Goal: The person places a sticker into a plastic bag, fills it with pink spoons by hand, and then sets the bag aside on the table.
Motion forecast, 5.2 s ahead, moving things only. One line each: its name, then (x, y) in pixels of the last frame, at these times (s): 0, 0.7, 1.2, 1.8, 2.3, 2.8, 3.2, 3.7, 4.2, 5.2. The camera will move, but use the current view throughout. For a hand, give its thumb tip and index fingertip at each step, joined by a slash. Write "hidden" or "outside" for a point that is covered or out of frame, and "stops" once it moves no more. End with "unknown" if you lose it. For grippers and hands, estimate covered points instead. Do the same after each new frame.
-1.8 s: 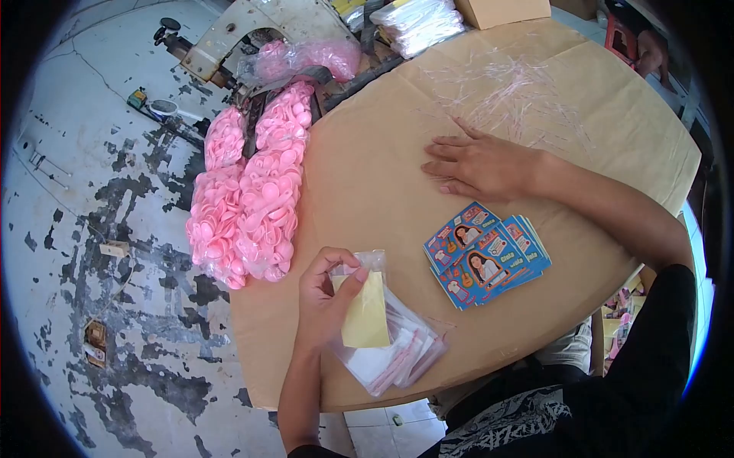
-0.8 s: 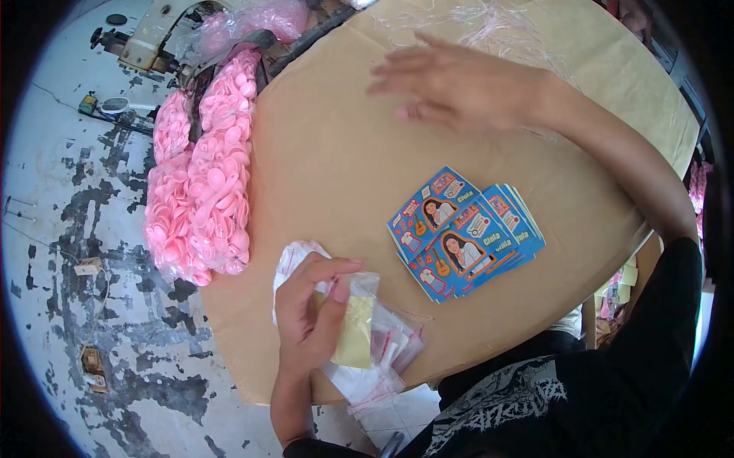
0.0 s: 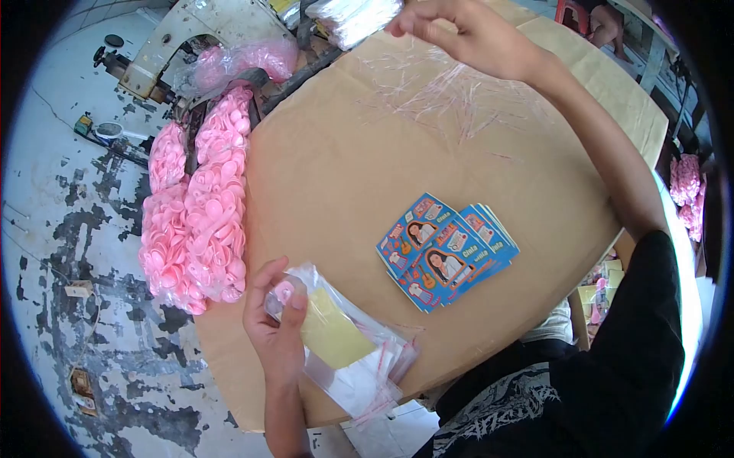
small clear packet with yellow-backed sticker: (326, 325) (396, 315) (569, 289) hidden hidden hidden hidden hidden hidden hidden
large clear bag of pink spoons: (217, 231) (217, 231) (217, 231) (217, 231) (217, 231) (207, 241) (189, 260) (176, 360) (208, 414) (248, 355)
left hand: (298, 292)/(281, 264) (378, 331)/(349, 323) (386, 382)/(372, 385) (230, 327)/(219, 316) (230, 279)/(196, 263) (174, 294)/(175, 276) (157, 306)/(161, 271) (178, 312)/(198, 293) (185, 360)/(192, 346) (190, 348)/(202, 354)
right hand: (412, 37)/(399, 39) (461, 344)/(420, 306) (615, 276)/(612, 267) (672, 228)/(668, 222) (269, 283)/(244, 285) (227, 252)/(208, 249) (144, 262)/(137, 256) (84, 345)/(89, 333) (125, 417)/(124, 412) (218, 188)/(211, 185)

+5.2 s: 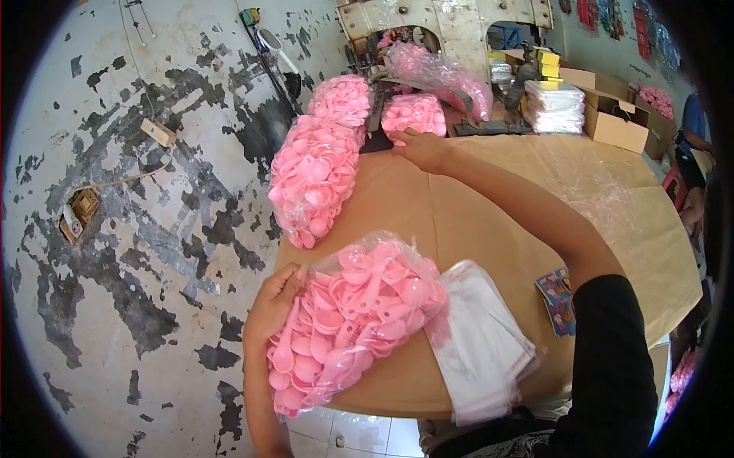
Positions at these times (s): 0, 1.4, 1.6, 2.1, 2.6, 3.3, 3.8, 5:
large clear bag of pink spoons: (350, 315) (344, 307) (341, 306) (365, 293) (366, 261) (377, 280) (405, 283) (400, 283)
left hand: (302, 271)/(304, 286) (305, 257)/(316, 262) (311, 264)/(317, 269) (379, 230)/(376, 230) (350, 164)/(351, 180) (382, 199)/(382, 200) (420, 210)/(418, 194) (437, 232)/(444, 212)
right hand: (407, 161)/(399, 154) (593, 179)/(588, 174) (595, 175)/(593, 172) (593, 198)/(590, 194) (503, 218)/(488, 179) (447, 253)/(431, 231) (453, 243)/(446, 230) (456, 223)/(460, 211)

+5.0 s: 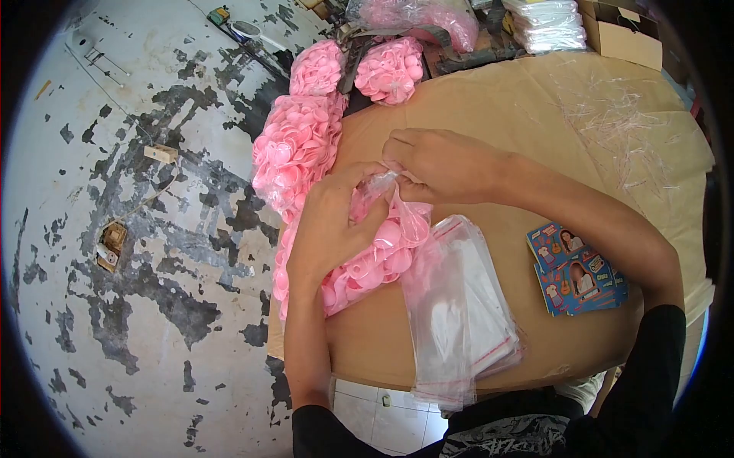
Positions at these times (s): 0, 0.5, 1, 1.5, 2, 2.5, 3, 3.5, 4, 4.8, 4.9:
large clear bag of pink spoons: (362, 252) (353, 252) (359, 255) (353, 257) (354, 261) (357, 259) (350, 254) (354, 254) (364, 245) (345, 250) (349, 248)
left hand: (376, 197)/(382, 174) (377, 181)/(383, 172) (386, 180)/(389, 174) (382, 176)/(381, 176) (385, 181)/(380, 185) (382, 178)/(380, 183) (369, 169)/(374, 177) (378, 170)/(378, 179) (363, 210)/(357, 209) (428, 224)/(411, 209) (428, 224)/(410, 209)
right hand: (405, 182)/(406, 167) (404, 161)/(405, 150) (415, 173)/(415, 160) (411, 182)/(414, 162) (407, 177)/(409, 159) (409, 181)/(402, 163) (403, 171)/(405, 157) (407, 168)/(393, 147) (421, 132)/(420, 127) (610, 387)/(601, 356) (617, 392)/(613, 362)

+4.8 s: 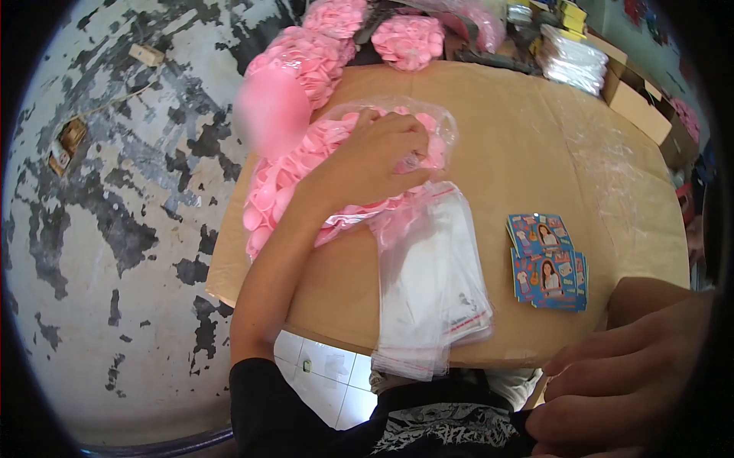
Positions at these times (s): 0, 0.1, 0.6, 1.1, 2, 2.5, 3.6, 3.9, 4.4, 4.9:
large clear bag of pink spoons: (333, 183) (340, 181) (336, 183) (334, 194) (346, 188) (341, 181) (312, 195) (304, 198) (333, 194) (338, 190)
left hand: (428, 179)/(414, 160) (428, 179)/(414, 160) (427, 179)/(413, 161) (430, 154)/(417, 143) (400, 110)/(399, 114) (355, 75)/(353, 89) (377, 90)/(389, 95) (368, 86)/(382, 78) (392, 122)/(388, 119) (386, 134)/(389, 127)
right hand: (592, 363)/(586, 333) (596, 370)/(594, 341) (605, 363)/(593, 344) (477, 154)/(460, 150) (439, 127)/(422, 114) (433, 139)/(410, 116) (408, 134)/(391, 130) (398, 146)/(378, 132) (431, 138)/(405, 125) (453, 82)/(451, 77)

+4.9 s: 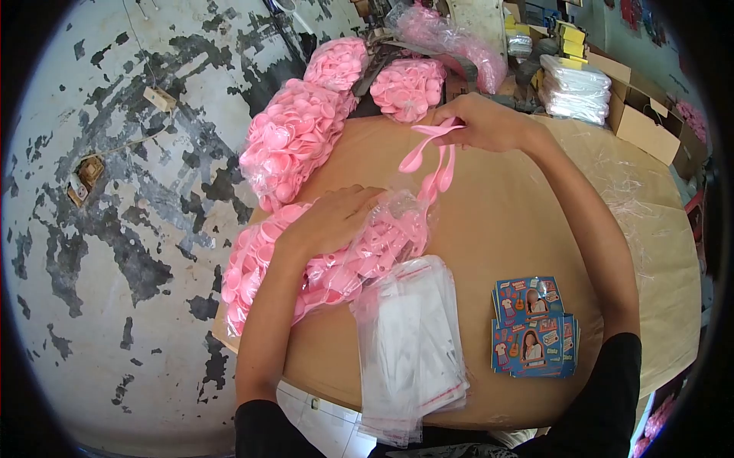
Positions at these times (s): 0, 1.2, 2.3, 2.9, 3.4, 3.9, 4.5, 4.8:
bunch of pink plastic spoons: (434, 158) (448, 162) (428, 177) (444, 169) stops
pink plastic spoon: hidden hidden hidden (447, 135) (447, 119) (447, 126) (444, 118) (444, 116)
right hand: (439, 144)/(438, 136) (434, 220)/(404, 207) (436, 184)/(435, 184) (447, 140)/(456, 143) (451, 132)/(452, 127) (451, 138)/(449, 131) (448, 128)/(448, 121) (448, 127)/(448, 118)

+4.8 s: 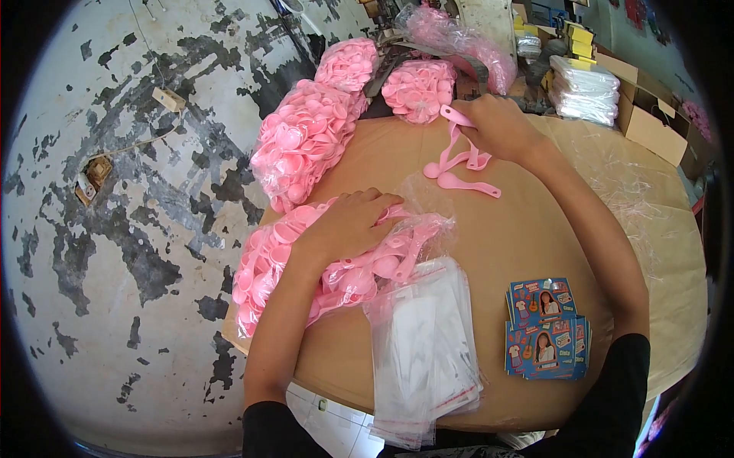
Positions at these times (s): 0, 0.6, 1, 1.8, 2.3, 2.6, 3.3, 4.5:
pink plastic spoon: (458, 117) (459, 118) (458, 127) (474, 72) (460, 125) (460, 137) hidden hidden
left hand: (388, 220)/(398, 202) (388, 221)/(398, 202) (388, 222)/(399, 202) (388, 222)/(399, 202) (389, 223)/(400, 201) (388, 224)/(399, 202) (388, 222)/(397, 201) (389, 205)/(391, 197)
right hand: (462, 128)/(461, 119) (465, 130)/(464, 120) (461, 138)/(465, 136) (462, 75)/(468, 78) (463, 135)/(463, 132) (454, 148)/(459, 141) (441, 205)/(435, 204) (478, 169)/(475, 163)

